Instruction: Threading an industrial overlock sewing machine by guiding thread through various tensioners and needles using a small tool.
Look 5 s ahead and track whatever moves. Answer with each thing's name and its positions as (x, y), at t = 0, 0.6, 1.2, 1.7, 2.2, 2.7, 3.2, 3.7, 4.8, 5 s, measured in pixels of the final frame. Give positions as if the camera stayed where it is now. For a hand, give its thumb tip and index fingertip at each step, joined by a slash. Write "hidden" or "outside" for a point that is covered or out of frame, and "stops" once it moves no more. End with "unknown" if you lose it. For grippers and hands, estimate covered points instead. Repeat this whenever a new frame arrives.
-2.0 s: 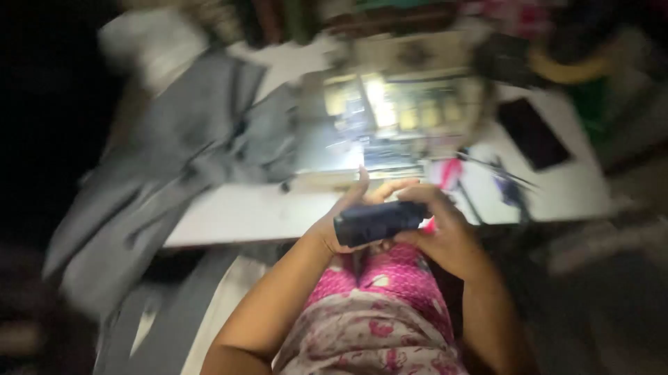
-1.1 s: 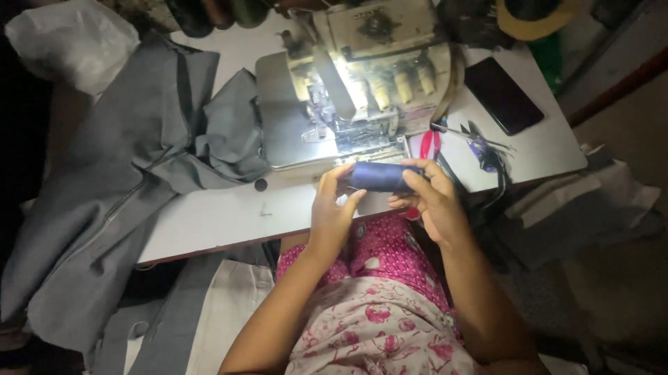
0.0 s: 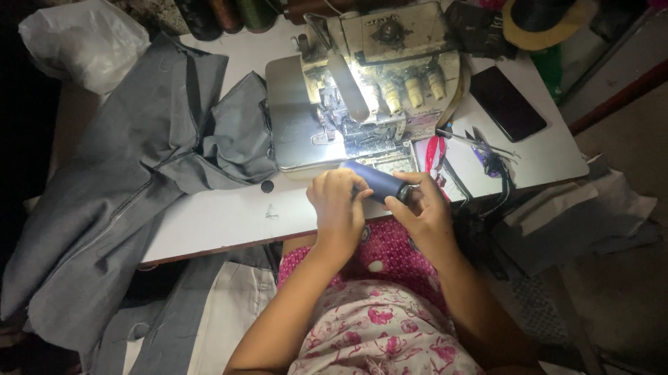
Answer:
navy blue thread spool: (376, 181) (386, 175) (390, 175) (539, 186) outside outside hidden hidden outside outside
left hand: (370, 188)/(363, 191) (389, 188)/(379, 183) (371, 188)/(365, 190) (449, 168)/(439, 161) outside outside unknown
right hand: (388, 200)/(396, 177) (399, 202)/(414, 181) (407, 201)/(423, 179) (553, 195)/(557, 163) outside outside outside outside outside outside

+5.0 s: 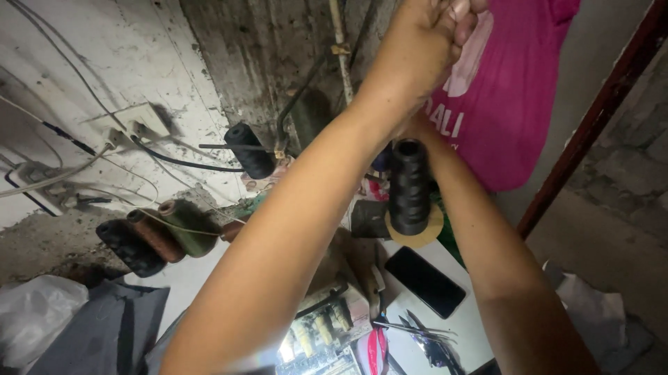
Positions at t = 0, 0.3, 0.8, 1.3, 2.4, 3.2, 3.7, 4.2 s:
left hand: outside (458, 5)/outside outside outside (364, 10)/(370, 13) (329, 11)/(334, 18) outside/(355, 9) (320, 22)/(330, 21)
right hand: (398, 113)/(404, 115) (397, 116)/(406, 113) (446, 64)/(451, 69) outside outside/(383, 6) outside outside outside

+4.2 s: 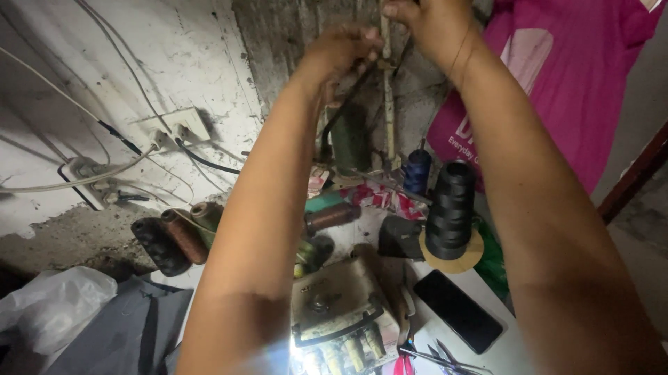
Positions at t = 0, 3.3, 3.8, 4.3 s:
left hand: (367, 40)/(377, 38) (350, 43)/(342, 13) (344, 65)/(331, 46) outside/(224, 340)
right hand: (387, 3)/outside (397, 22)/(397, 24) unknown

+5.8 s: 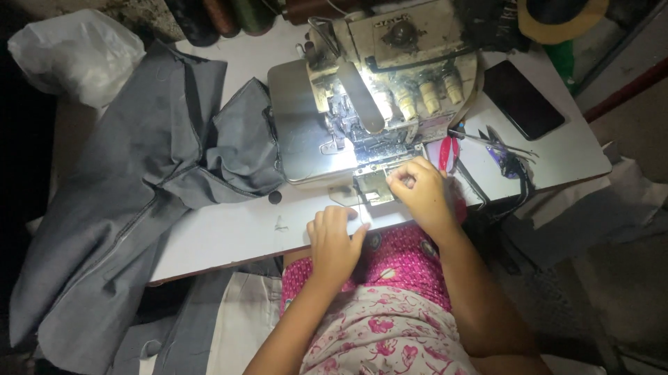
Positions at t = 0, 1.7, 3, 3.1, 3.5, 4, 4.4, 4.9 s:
purple thread snips: (502, 155) (502, 155) (502, 155) (502, 155) (502, 155) (499, 150) (457, 175) (395, 212)
left hand: (370, 226)/(353, 217) (356, 245)/(377, 229) (408, 302)/(414, 304) (380, 251)/(403, 242) (394, 242)/(400, 240) (386, 222)/(391, 225) (377, 215)/(382, 211) (384, 220)/(386, 218)
right hand: (392, 181)/(397, 183) (382, 288)/(398, 280) (385, 217)/(377, 223) (412, 254)/(406, 263) (653, 291)/(639, 279) (495, 159)/(502, 156) (493, 180)/(500, 177) (392, 221)/(407, 214)

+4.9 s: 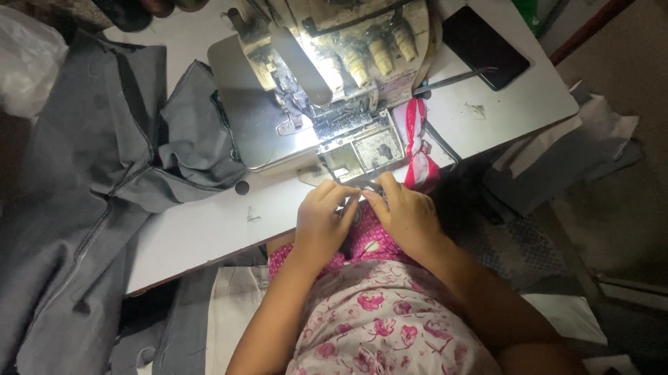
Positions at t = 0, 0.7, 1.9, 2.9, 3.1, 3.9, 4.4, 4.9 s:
purple thread snips: (367, 187) (432, 117) (447, 118) stops
long metal tweezers: (454, 80) (454, 80) hidden (373, 180) (378, 178) (389, 171) (361, 142) (357, 140)
left hand: (357, 198)/(358, 195) (354, 202)/(355, 199) (311, 197)/(302, 187) (321, 172)/(321, 166) (321, 172)/(323, 165) (322, 173)/(320, 162) (259, 197)/(234, 184) (268, 193)/(239, 180)
right hand: (367, 196)/(381, 187) (441, 112)/(453, 113) (462, 119)/(436, 126) (351, 180)/(364, 177) (354, 178)/(366, 175) (364, 169)/(377, 168) (338, 131)/(344, 138) (336, 128)/(338, 136)

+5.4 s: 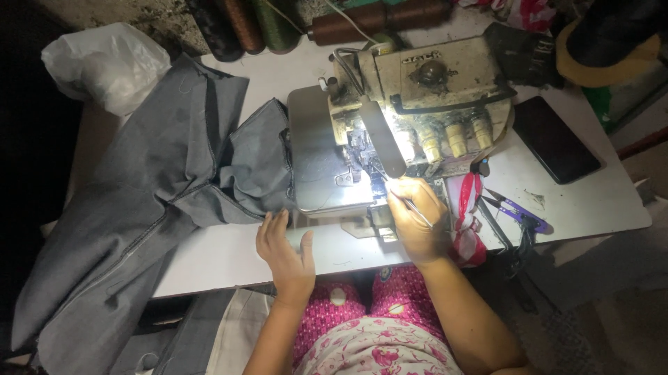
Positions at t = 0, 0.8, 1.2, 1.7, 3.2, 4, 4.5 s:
long metal tweezers: (408, 203) (414, 208) (418, 218) (422, 230) (411, 226) (413, 220) (408, 247)
left hand: (311, 231)/(287, 214) (322, 230)/(304, 215) (365, 224)/(376, 228) (403, 306)/(411, 306) (372, 213)/(365, 232) (369, 214)/(365, 217) (389, 242)/(396, 224)
right hand: (390, 186)/(390, 194) (392, 193)/(397, 203) (439, 262)/(424, 262) (387, 242)/(385, 251) (373, 222)/(369, 217) (378, 215)/(375, 216) (379, 251)/(378, 252)

